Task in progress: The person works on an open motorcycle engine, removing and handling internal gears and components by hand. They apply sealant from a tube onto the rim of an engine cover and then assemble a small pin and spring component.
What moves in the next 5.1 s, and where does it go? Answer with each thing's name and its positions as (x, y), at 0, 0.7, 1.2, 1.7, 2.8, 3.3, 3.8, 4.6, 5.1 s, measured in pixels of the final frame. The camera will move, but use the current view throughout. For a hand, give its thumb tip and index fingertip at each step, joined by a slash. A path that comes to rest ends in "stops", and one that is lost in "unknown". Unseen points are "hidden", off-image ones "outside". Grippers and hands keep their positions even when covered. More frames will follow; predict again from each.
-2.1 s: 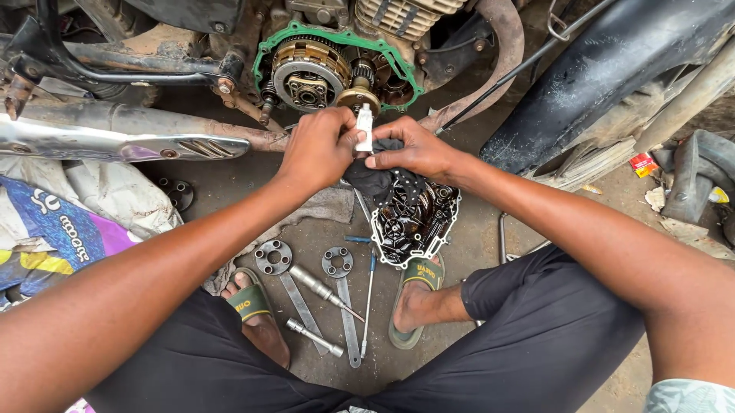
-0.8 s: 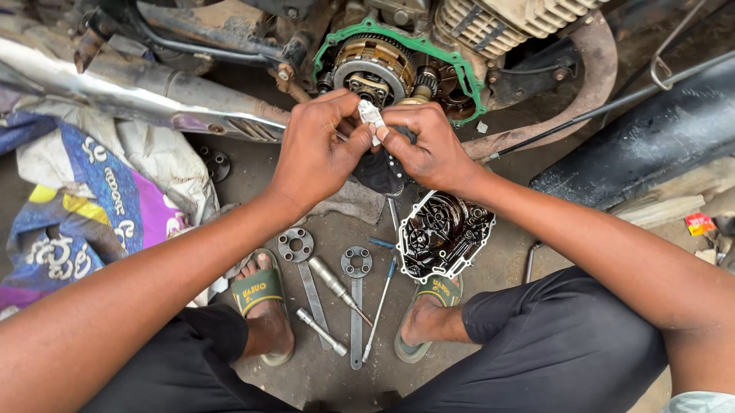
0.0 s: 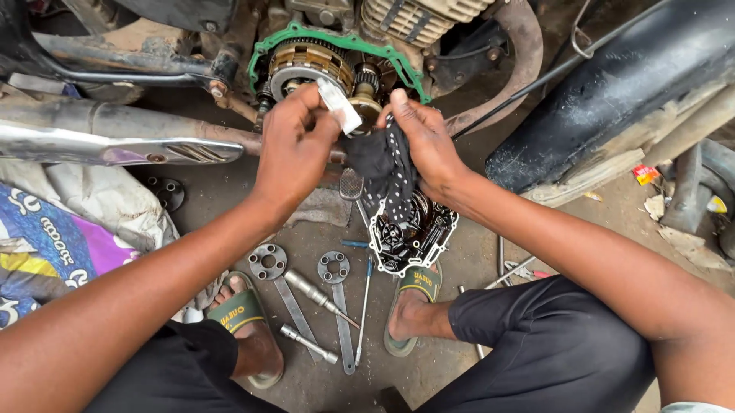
small white sealant tube: (339, 106) (322, 163) (320, 109) (337, 118) (343, 121) (336, 106) (355, 96) (362, 118) (360, 117)
black polka-dot cloth: (385, 166) (314, 200) (193, 137) (123, 41) (123, 28) stops
left hand: (345, 123)/(348, 113) (317, 176)/(307, 164) (176, 112)/(162, 99) (103, 62)/(70, 28) (180, 70)/(173, 60) (333, 128)/(327, 128) (343, 122)/(336, 114) (340, 118)/(335, 116) (323, 115)/(330, 115)
right hand: (396, 95)/(376, 126) (322, 172)/(313, 147) (318, 110)/(314, 105) (334, 129)/(322, 123) (343, 127)/(330, 132) (336, 116)/(339, 108) (357, 107)/(362, 113) (352, 129)/(356, 120) (353, 128)/(360, 124)

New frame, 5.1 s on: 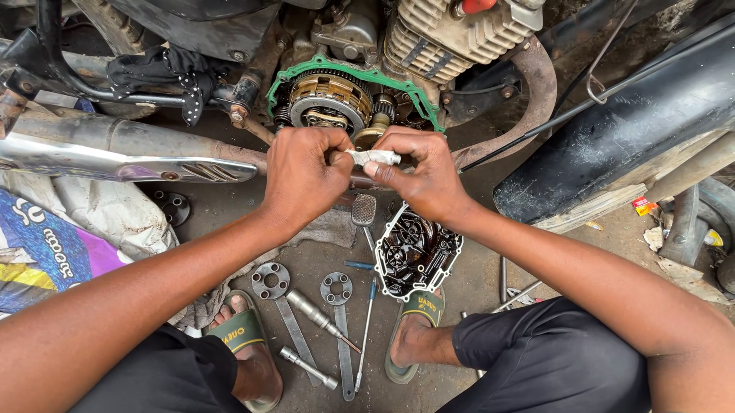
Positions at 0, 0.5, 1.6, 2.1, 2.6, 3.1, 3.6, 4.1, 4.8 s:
small white sealant tube: (376, 157) (382, 145) (372, 131) (372, 134) (373, 151) (372, 145) (380, 146) (368, 140) (350, 113)
left hand: (340, 153)/(347, 153) (357, 157)/(362, 153) (362, 154)/(359, 141) (357, 159)/(357, 149) (361, 155)/(353, 147) (359, 151)/(349, 148) (354, 156)/(349, 142) (354, 147)/(346, 139) (330, 123)/(331, 147)
right hand: (369, 167)/(375, 164) (381, 155)/(380, 158) (376, 154)/(367, 123) (376, 159)/(367, 132) (371, 160)/(387, 149) (376, 151)/(385, 146) (376, 154)/(383, 139) (382, 148)/(380, 138) (368, 131)/(364, 117)

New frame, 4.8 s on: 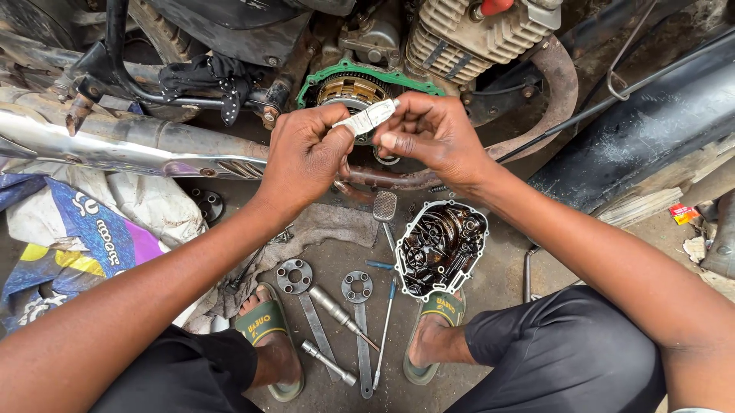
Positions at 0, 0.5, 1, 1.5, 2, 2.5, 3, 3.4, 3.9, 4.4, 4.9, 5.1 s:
small white sealant tube: (367, 118) (373, 120) (375, 105) (367, 115) (370, 131) (376, 145) (376, 145) (376, 150) (380, 147) (373, 143) stops
left hand: (348, 127)/(349, 150) (355, 144)/(354, 137) (369, 136)/(364, 158) (360, 147)/(348, 148) (367, 158)/(374, 148) (371, 165)/(378, 159) (367, 164)/(372, 165) (363, 160)/(372, 167) (372, 159)/(372, 159) (376, 150)/(364, 162) (367, 156)/(356, 158) (370, 151)/(357, 156)
right hand: (384, 135)/(380, 121) (379, 130)/(383, 136) (367, 149)/(367, 140) (372, 144)/(384, 153) (377, 159)/(373, 161) (381, 157)/(377, 172) (380, 155)/(382, 163) (377, 156)/(378, 172) (385, 154)/(387, 162) (376, 147)/(379, 155) (379, 153)/(375, 166) (378, 149)/(389, 154)

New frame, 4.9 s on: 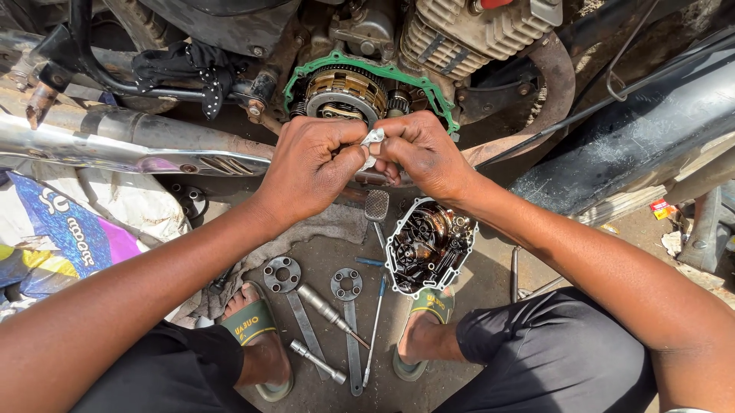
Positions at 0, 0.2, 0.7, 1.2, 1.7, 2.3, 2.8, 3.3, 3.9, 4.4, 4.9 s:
small white sealant tube: (371, 145) (369, 140) (371, 150) (375, 145) (373, 138) (369, 139) (358, 130) (367, 133) (373, 130) (358, 117) (364, 123)
left hand: (362, 149)/(351, 152) (366, 144)/(352, 149) (364, 153)/(353, 154) (363, 148)/(349, 149) (379, 142)/(362, 145) (373, 137)/(375, 119) (364, 126)/(368, 114) (364, 136)/(370, 120) (374, 137)/(382, 119) (360, 120)/(367, 117) (355, 129)/(352, 132)
right hand: (374, 146)/(369, 160) (374, 142)/(384, 147) (375, 151)/(383, 160) (380, 145)/(371, 159) (374, 145)/(385, 159) (379, 140)/(378, 150) (377, 141)/(376, 155) (366, 156)/(361, 169) (357, 159)/(351, 166) (366, 164)/(365, 175) (397, 141)/(377, 118)

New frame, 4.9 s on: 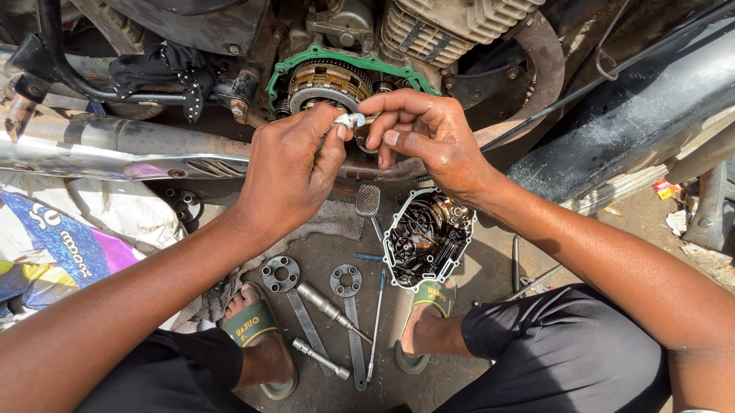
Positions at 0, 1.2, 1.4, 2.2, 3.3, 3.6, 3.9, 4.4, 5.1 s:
small white sealant tube: (349, 120) (340, 125) (339, 125) (349, 127) (418, 236) (432, 239) (440, 235) (432, 224) (432, 222)
left hand: (341, 128)/(337, 131) (341, 125)/(321, 140) (343, 122)/(320, 142) (341, 135)/(329, 140) (409, 242)/(405, 243) (424, 243)/(418, 244) (433, 237)/(422, 239) (430, 228)/(419, 234) (428, 228)/(419, 228)
right hand: (386, 137)/(364, 113) (383, 159)/(347, 114) (382, 158)/(348, 117) (409, 156)/(377, 132) (488, 239)/(486, 216) (480, 242)/(479, 216) (476, 250)/(475, 221) (474, 257)/(473, 230) (465, 275)/(465, 241)

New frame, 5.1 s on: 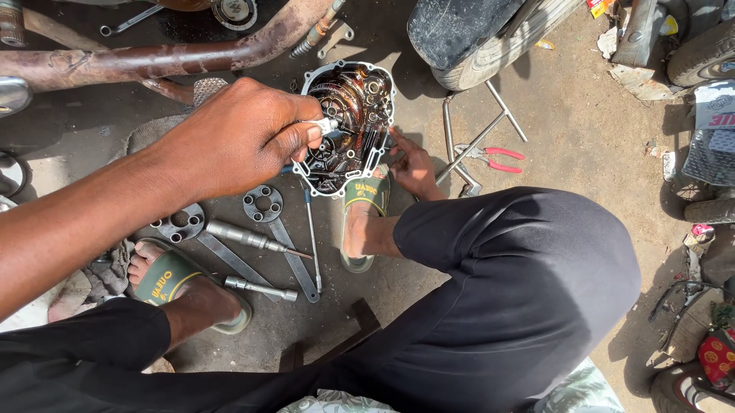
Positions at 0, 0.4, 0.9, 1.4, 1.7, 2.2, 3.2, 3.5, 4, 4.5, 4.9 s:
small white sealant tube: (325, 126) (325, 125) (328, 124) (321, 119) (316, 116) (306, 116) (307, 111) (308, 111) (306, 110) stops
left hand: (320, 137)/(311, 139) (325, 135)/(309, 139) (324, 133)/(312, 133) (317, 127)/(307, 133) (314, 126)/(302, 134) (301, 123)/(291, 134) (299, 120)/(291, 130) stops
right hand: (398, 165)/(390, 128) (395, 175)/(387, 139) (397, 183)/(383, 149) (393, 190)/(382, 161) (391, 188)/(381, 158) (386, 183)/(372, 152) (381, 202)/(370, 170) (380, 200)/(363, 171) (379, 199)/(353, 181) (377, 200)/(350, 186) (373, 199)/(348, 185)

